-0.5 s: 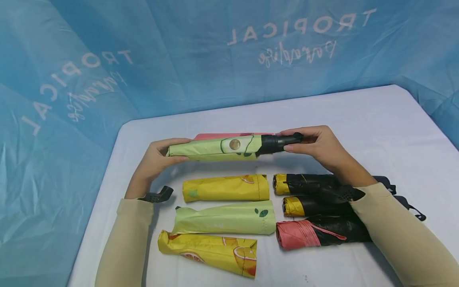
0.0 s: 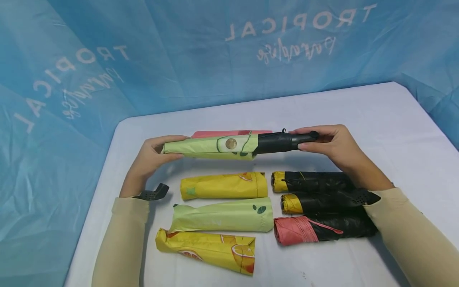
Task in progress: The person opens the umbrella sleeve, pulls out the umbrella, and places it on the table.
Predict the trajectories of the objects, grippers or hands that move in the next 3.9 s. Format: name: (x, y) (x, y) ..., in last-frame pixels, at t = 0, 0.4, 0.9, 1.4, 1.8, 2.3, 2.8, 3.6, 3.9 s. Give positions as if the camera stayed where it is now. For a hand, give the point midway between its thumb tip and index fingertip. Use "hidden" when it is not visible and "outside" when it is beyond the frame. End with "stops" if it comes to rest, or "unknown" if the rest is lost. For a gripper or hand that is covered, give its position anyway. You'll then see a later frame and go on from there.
green avocado-print umbrella sleeve: (212, 147) (210, 146) (206, 145) (203, 144) (202, 144) (204, 146) (208, 155) (222, 165) (222, 165)
black folded umbrella with yellow tip: (271, 143) (273, 143) (290, 142) (309, 142) (323, 145) (335, 152) (331, 160) (327, 164) (327, 164)
left hand: (180, 147) (177, 146) (174, 146) (173, 145) (171, 145) (173, 147) (177, 151) (178, 146) (174, 136)
right hand: (291, 138) (303, 139) (324, 139) (343, 140) (357, 143) (367, 151) (362, 156) (361, 152) (348, 123)

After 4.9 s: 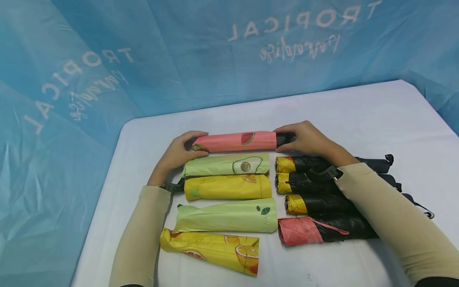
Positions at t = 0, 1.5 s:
black folded umbrella with pink striped tip: (282, 140) (285, 127)
right hand: (269, 142) (277, 126)

